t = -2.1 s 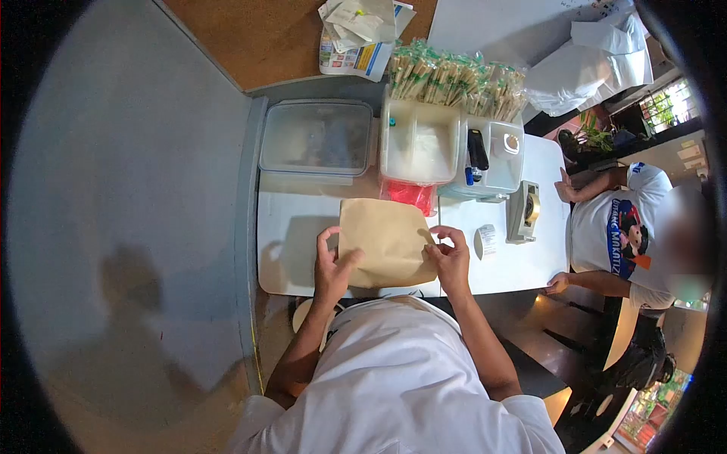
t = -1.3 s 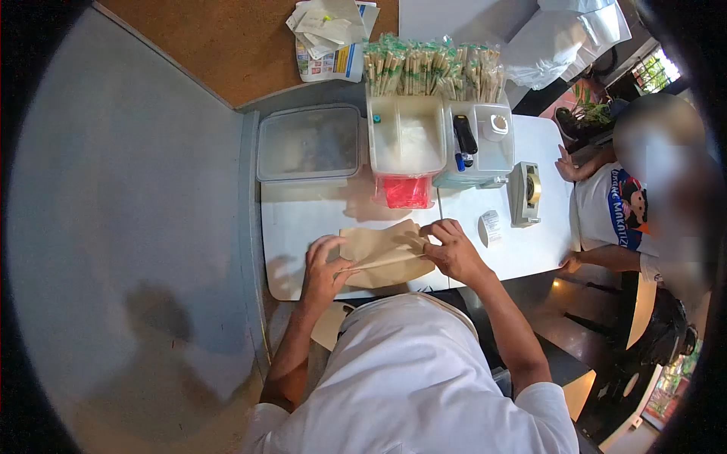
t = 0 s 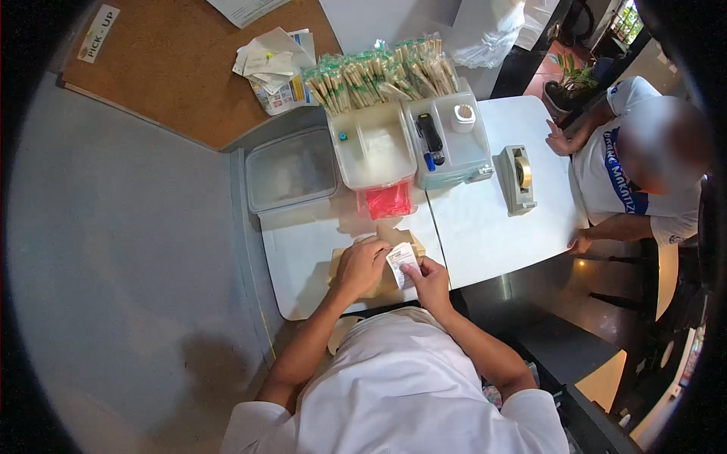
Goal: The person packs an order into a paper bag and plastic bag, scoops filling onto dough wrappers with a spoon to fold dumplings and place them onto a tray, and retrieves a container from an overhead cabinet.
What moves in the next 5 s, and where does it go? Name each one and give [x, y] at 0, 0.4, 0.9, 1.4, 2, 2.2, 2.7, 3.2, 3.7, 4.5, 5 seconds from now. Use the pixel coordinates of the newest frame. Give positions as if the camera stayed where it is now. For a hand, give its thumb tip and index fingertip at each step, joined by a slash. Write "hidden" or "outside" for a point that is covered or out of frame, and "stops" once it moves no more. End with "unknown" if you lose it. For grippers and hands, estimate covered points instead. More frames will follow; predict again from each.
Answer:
brown paper bag: [381, 263] [380, 260] [371, 263] [371, 263] [370, 264] [368, 265] [356, 269] [359, 270] [358, 264] [359, 263] [376, 264]
black stapler: [429, 134] [429, 134] [430, 135] [442, 156] [525, 169] [433, 236] [416, 229] [423, 220] [354, 256] [452, 178] [389, 137]
left hand: [388, 252]/[387, 249] [394, 257]/[388, 253] [392, 256]/[386, 251] [392, 256]/[385, 251] [391, 254]/[384, 252] [391, 254]/[387, 253] [377, 254]/[379, 253] [350, 270]/[345, 268] [328, 285]/[326, 279] [351, 286]/[338, 266] [373, 267]/[365, 265]
right hand: [403, 266]/[404, 267] [400, 267]/[404, 269] [428, 142]/[446, 140] [436, 166]/[456, 165] [501, 181]/[500, 156] [412, 225]/[417, 224] [388, 229]/[403, 232] [395, 217]/[403, 227] [324, 267]/[335, 258] [430, 169]/[439, 167] [386, 145]/[388, 135]

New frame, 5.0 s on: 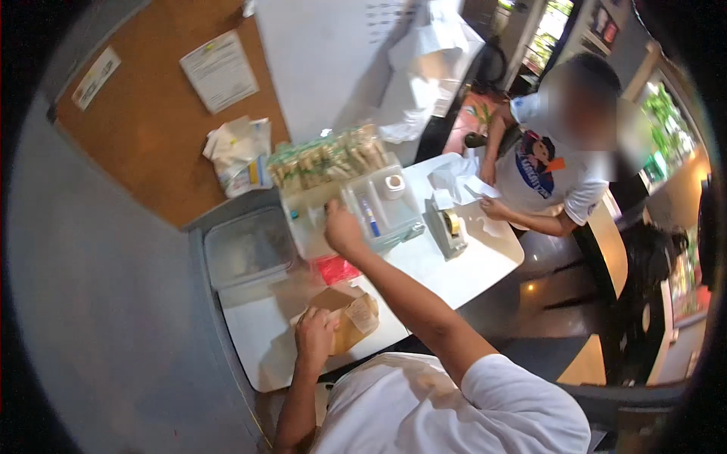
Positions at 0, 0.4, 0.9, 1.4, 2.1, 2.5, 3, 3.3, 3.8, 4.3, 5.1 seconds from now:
brown paper bag: [340, 319] [342, 320] [353, 318] [389, 321] [418, 317] [405, 307] [389, 290] [390, 292] [387, 289] [392, 293] [402, 305]
white paper receipt: [362, 313] [364, 317] [370, 317] [403, 307] [433, 301] [418, 290] [403, 270] [403, 272] [402, 270] [406, 275] [419, 287]
left hand: [337, 323]/[330, 322] [335, 323]/[329, 321] [343, 324]/[336, 324] [378, 311]/[373, 297] [409, 301]/[402, 300] [389, 287]/[384, 281] [385, 268]/[377, 261] [383, 270]/[373, 261] [380, 270]/[375, 256] [386, 274]/[376, 266] [397, 286]/[392, 278]
right hand: [332, 218]/[333, 209] [331, 249]/[338, 221] [480, 340]/[489, 332] [472, 412]/[476, 411] outside outside outside outside outside outside outside

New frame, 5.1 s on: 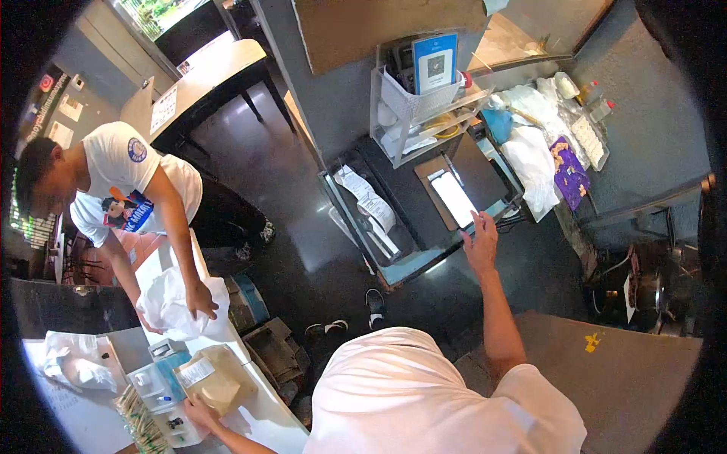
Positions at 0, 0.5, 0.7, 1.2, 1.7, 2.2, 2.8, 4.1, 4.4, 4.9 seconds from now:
brown paper bag: [214, 382] [211, 386] [204, 396] [145, 386] [148, 319] [135, 292] [152, 286] [162, 279] [167, 276] [169, 277]
white paper receipt: [197, 370] [196, 379] [188, 388] [138, 381] [143, 314] [129, 284] hidden hidden [169, 282] [172, 283]
white plastic carrier bag: [182, 303] [182, 303] [182, 303] [201, 304] [211, 310] [190, 292] [180, 291] [177, 294] stops
left hand: [193, 395]/[190, 396] [197, 398]/[197, 404] [190, 406]/[191, 412] [133, 392]/[131, 396] [133, 320]/[132, 322] [121, 288]/[120, 290] [154, 301]/[152, 302] [162, 306]/[156, 298] [161, 296]/[160, 292] [159, 295]/[158, 295]
right hand: [463, 234]/[474, 213] [368, 262]/[366, 240] [233, 333]/[213, 323] [204, 345]/[201, 337] [207, 336]/[204, 333] [185, 324]/[185, 320] [150, 263]/[141, 259] [161, 283]/[154, 283] [178, 295]/[173, 295] [173, 295]/[166, 296]

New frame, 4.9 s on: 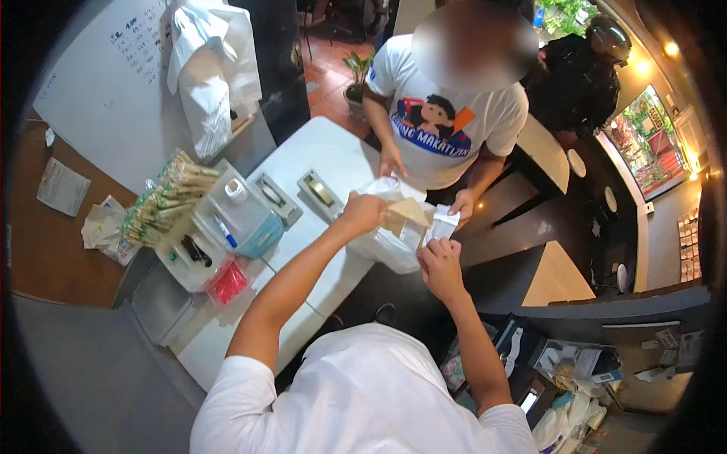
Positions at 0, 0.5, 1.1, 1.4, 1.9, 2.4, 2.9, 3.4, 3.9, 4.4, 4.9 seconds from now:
white plastic carrier bag: [393, 243] [391, 239] [386, 243] [400, 231] [438, 228] [438, 228] hidden hidden hidden hidden hidden
left hand: [387, 217]/[380, 211] [364, 183]/[360, 164] [340, 221]/[338, 215] [359, 217]/[353, 214] [406, 365]/[404, 356] outside/[470, 448] outside outside outside outside [535, 441]/[536, 435]
right hand: [423, 263]/[420, 255] [399, 228]/[411, 210] [527, 184]/[532, 183] [468, 281]/[474, 271] [411, 424]/[417, 420] outside outside outside outside outside outside

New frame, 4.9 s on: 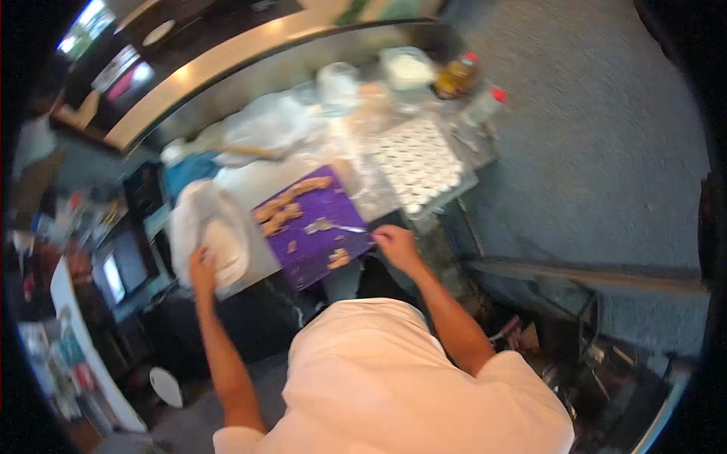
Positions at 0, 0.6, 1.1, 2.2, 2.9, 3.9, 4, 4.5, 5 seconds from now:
left hand: [211, 255]/[205, 248] [240, 260]/[235, 257] [266, 276]/[259, 273] [263, 271]/[253, 270] [187, 266]/[187, 267] [134, 291]/[110, 297] [133, 292]/[109, 299] [214, 277]/[212, 270] [209, 240]/[197, 232]
right hand: [377, 237]/[376, 234] [476, 175]/[476, 172] [464, 175]/[461, 172] [467, 168]/[465, 165] [405, 209]/[404, 206] [366, 256]/[369, 248] [365, 258]/[367, 250] [382, 262]/[379, 260] [410, 289]/[409, 286]

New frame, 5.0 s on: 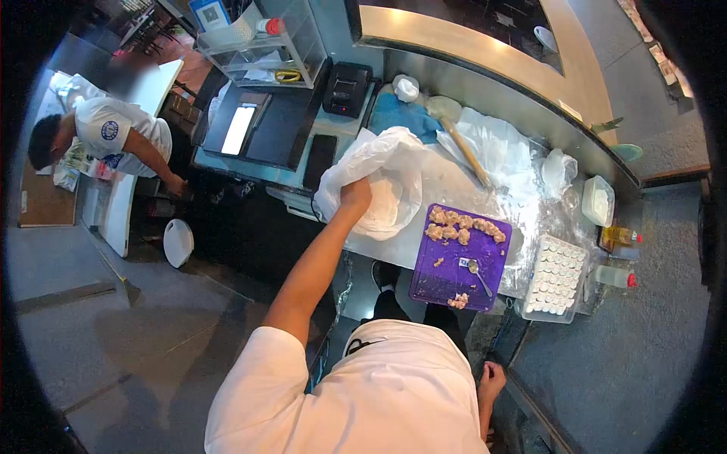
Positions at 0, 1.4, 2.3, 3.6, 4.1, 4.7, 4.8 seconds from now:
metal spoon: [479, 277] [482, 281] [441, 276] [464, 248] [483, 263] stops
round dough wrapper: hidden [414, 230] [365, 301] [401, 278] [463, 263] [483, 266] [480, 267]
portion of meat filling: hidden [467, 239] [467, 239] [465, 237] [488, 256] [489, 270] [486, 270]
left hand: [367, 185]/[361, 169] [400, 230]/[408, 223] [360, 301]/[357, 289] [396, 268]/[398, 262] [458, 271]/[466, 251] [474, 272]/[485, 252] [473, 271]/[483, 251]
right hand: [488, 366]/[488, 363] [495, 300]/[499, 296] [458, 290]/[456, 283] [471, 257]/[471, 247] [498, 280]/[497, 271] [516, 294]/[516, 280] [518, 294]/[516, 281]

